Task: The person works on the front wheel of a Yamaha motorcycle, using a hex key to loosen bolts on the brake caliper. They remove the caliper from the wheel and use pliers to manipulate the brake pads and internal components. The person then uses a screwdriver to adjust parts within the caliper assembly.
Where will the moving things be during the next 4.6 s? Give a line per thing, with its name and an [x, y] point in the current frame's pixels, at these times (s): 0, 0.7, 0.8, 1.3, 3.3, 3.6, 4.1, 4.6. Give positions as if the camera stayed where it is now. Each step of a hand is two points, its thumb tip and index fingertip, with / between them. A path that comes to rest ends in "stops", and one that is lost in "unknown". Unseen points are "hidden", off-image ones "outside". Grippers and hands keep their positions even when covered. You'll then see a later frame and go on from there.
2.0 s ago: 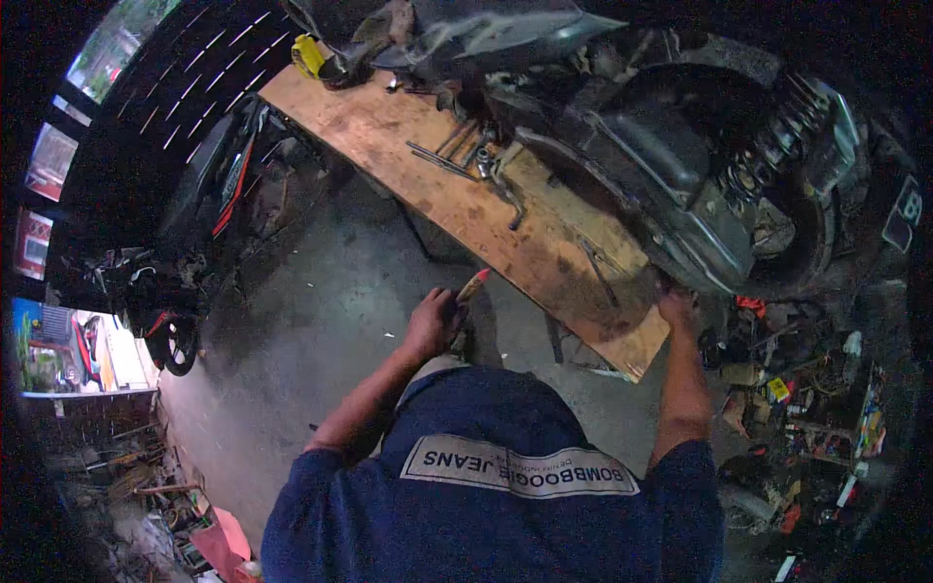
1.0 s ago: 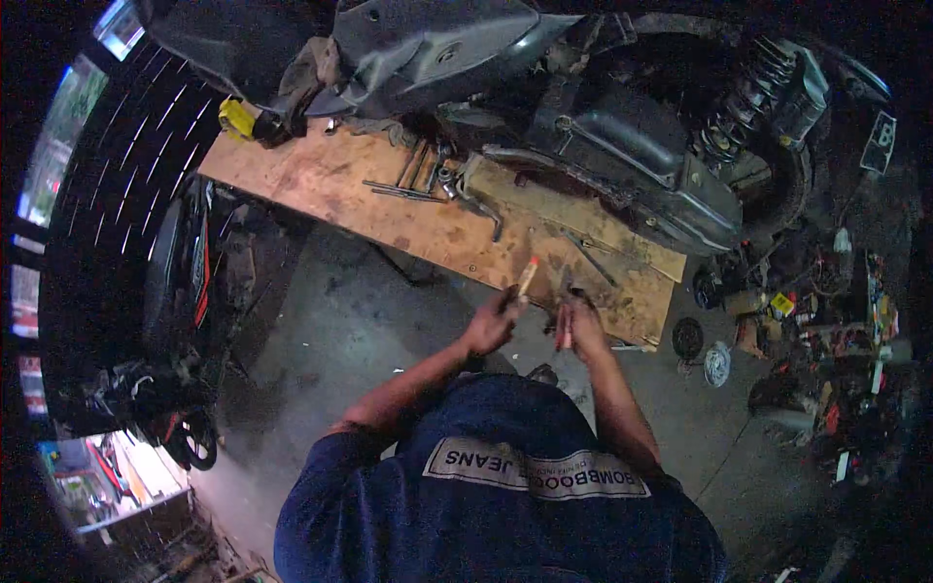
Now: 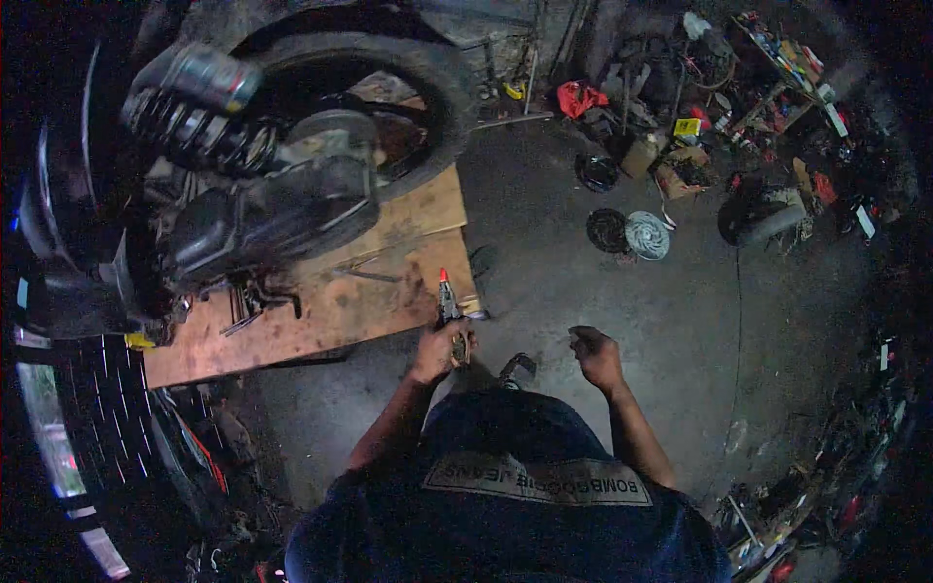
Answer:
small paintbrush with red tip: [446, 294] [520, 195] [527, 165] hidden [188, 139] [164, 157] [140, 188] [134, 211]
red-handled pliers: [579, 338] hidden hidden hidden hidden hidden [162, 191] [154, 214]
left hand: [464, 326]/[467, 332] [516, 242]/[513, 241] [525, 216]/[519, 213] [500, 135]/[486, 138] [215, 157]/[217, 168] [190, 174]/[194, 180] [166, 196]/[170, 202] [159, 214]/[164, 223]
right hand: [575, 338]/[573, 329] [649, 310]/[648, 314] [662, 295]/[659, 299] [625, 153]/[626, 158] [224, 151]/[219, 160] [195, 161]/[182, 170] [165, 187]/[160, 196] [155, 209]/[155, 217]

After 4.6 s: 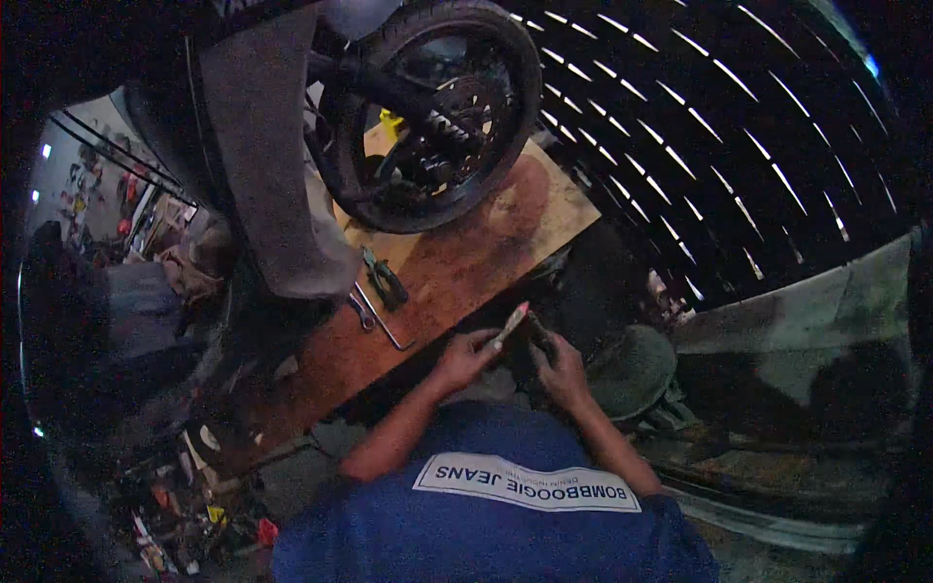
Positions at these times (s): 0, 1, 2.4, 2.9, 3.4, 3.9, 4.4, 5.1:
small paintbrush with red tip: [509, 326] [431, 281] [404, 295] [404, 295] [404, 295] [404, 295] hidden hidden
red-handled pliers: [542, 337] [537, 247] [520, 232] [522, 233] [518, 235] [524, 229] [505, 194] [505, 194]
L-shaped hex key: [380, 321] [380, 321] [380, 321] [336, 329] [339, 341] [252, 326] [393, 196] [374, 163]
left hand: [499, 346]/[498, 333] [433, 321]/[414, 310] [367, 353]/[347, 354] [362, 353]/[352, 357] [326, 341]/[324, 335] [276, 353]/[273, 329] [377, 232]/[372, 211] [384, 155]/[316, 137]
right hand: [534, 351]/[540, 333] [547, 263]/[549, 242] [537, 243]/[540, 212] [540, 241]/[544, 209] [539, 246]/[540, 210] [547, 243]/[543, 205] [410, 268]/[408, 238] [435, 217]/[434, 214]

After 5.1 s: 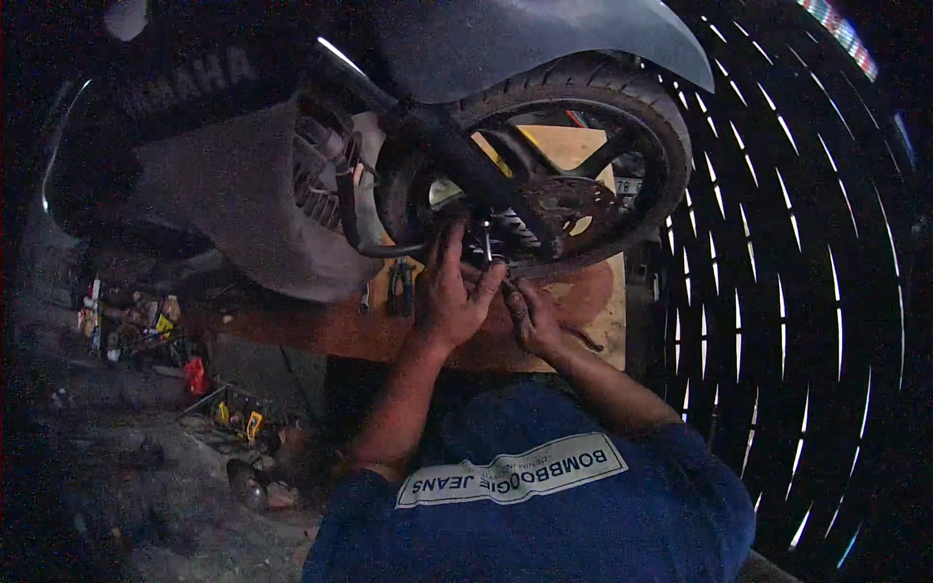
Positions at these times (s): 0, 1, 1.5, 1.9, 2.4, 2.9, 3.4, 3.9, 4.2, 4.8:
L-shaped hex key: [490, 251] [477, 252] [467, 250] [472, 266] [477, 284] [482, 301] [498, 285] [547, 251] [522, 207] [435, 226]
left hand: [499, 266]/[461, 217] [491, 274]/[447, 214] [486, 260]/[436, 208] [502, 212]/[441, 178] [497, 208]/[435, 182] [502, 197]/[432, 173] [500, 192]/[445, 177] [484, 178]/[439, 163] [468, 173]/[435, 152] [449, 228]/[416, 187]
right hand: [509, 297]/[509, 292] [501, 298]/[500, 290] [476, 304]/[469, 287] [444, 306]/[437, 294] [449, 308]/[445, 295] [469, 307]/[467, 291] [504, 291]/[519, 287] [606, 271]/[603, 232] [591, 213]/[569, 187] [510, 242]/[486, 219]

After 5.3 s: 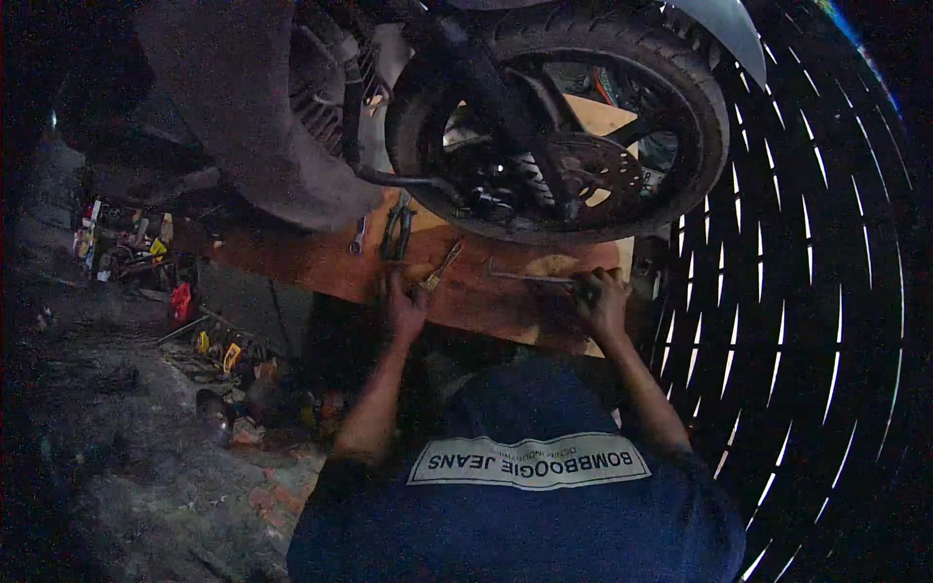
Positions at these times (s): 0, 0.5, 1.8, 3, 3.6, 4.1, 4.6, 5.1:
long offset ring wrench: [359, 236] [357, 233] [478, 285] [609, 270] [637, 237] [643, 232] [653, 239] [639, 226]
left hand: [415, 285]/[396, 271] [363, 240]/[353, 239] [445, 352]/[442, 351] [522, 231]/[464, 177] [521, 216]/[481, 143] [523, 216]/[476, 141] [520, 217]/[473, 143] [514, 214]/[477, 149]
right hand: [580, 291]/[585, 273] [573, 286]/[573, 264] [497, 322]/[495, 302] [583, 266]/[584, 252] [616, 244]/[616, 233] [620, 238]/[618, 222] [617, 268]/[622, 259] [749, 215]/[727, 194]

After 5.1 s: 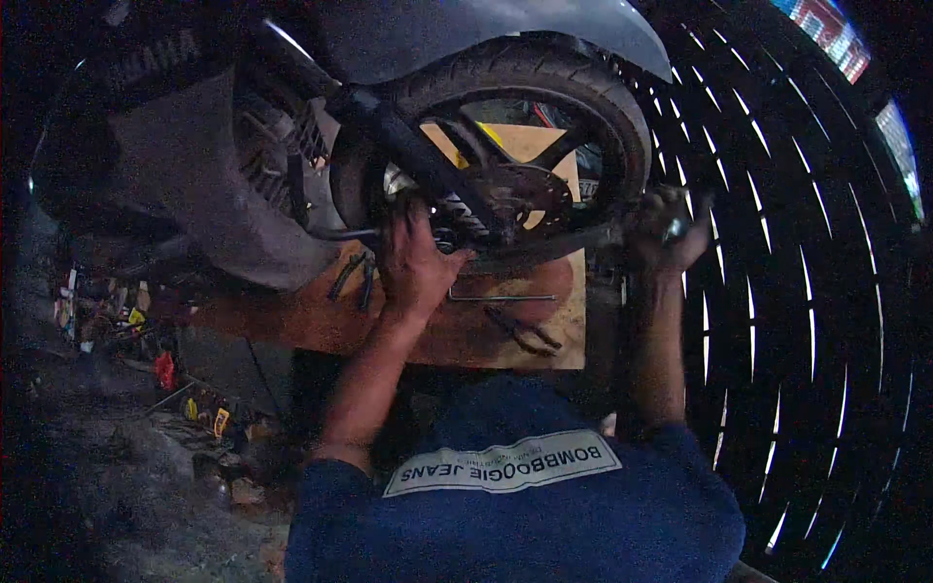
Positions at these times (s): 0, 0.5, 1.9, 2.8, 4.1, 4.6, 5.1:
long offset ring wrench: [576, 239] [491, 217] [547, 279] [559, 256] [499, 332] [378, 337] [376, 286]
left hand: [462, 248]/[418, 194] [485, 232]/[438, 188] [460, 263]/[450, 249] [461, 255]/[406, 201] [467, 344]/[461, 324] [387, 376]/[376, 371] [387, 296]/[376, 280]
right hand: [690, 205]/[663, 190] [328, 221]/[344, 188] [572, 268]/[555, 272] [566, 247]/[558, 248] [467, 349]/[466, 318] [512, 333]/[505, 314] [510, 348]/[505, 321]

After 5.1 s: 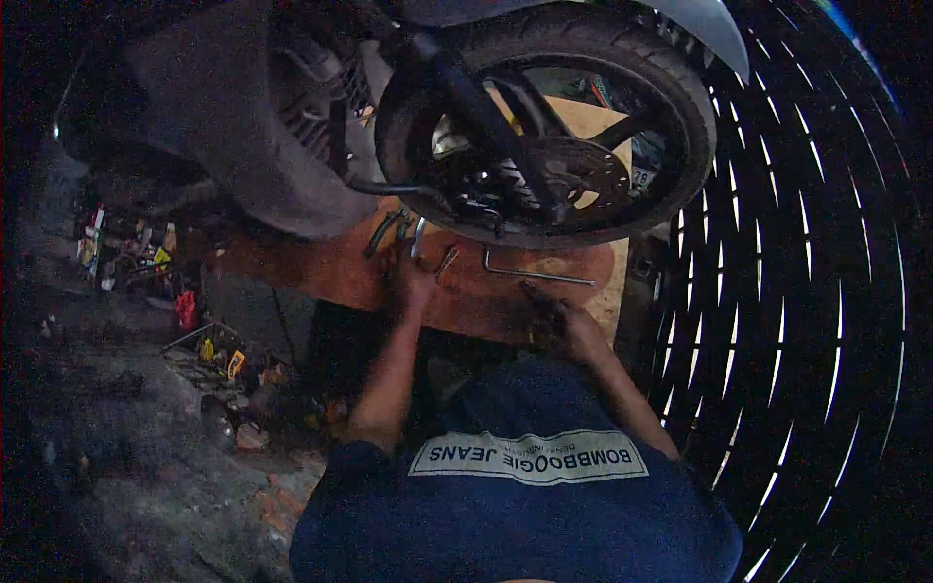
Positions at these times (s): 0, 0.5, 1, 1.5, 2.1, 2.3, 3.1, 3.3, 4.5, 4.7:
long offset ring wrench: [415, 243] [393, 288] [393, 288] [393, 288] [393, 288] [393, 288] hidden hidden hidden hidden
left hand: [426, 255]/[417, 238] [455, 234]/[429, 208] [467, 229]/[456, 188] [482, 220]/[479, 169] [491, 222]/[493, 177] stops
right hand: [546, 326]/[545, 298] [533, 280]/[538, 269] [521, 223]/[528, 223] [531, 226]/[542, 225] [535, 230]/[551, 227] [534, 233]/[549, 228] [535, 233]/[550, 229] [533, 222]/[548, 216] [530, 221]/[539, 218] [532, 225]/[541, 223]

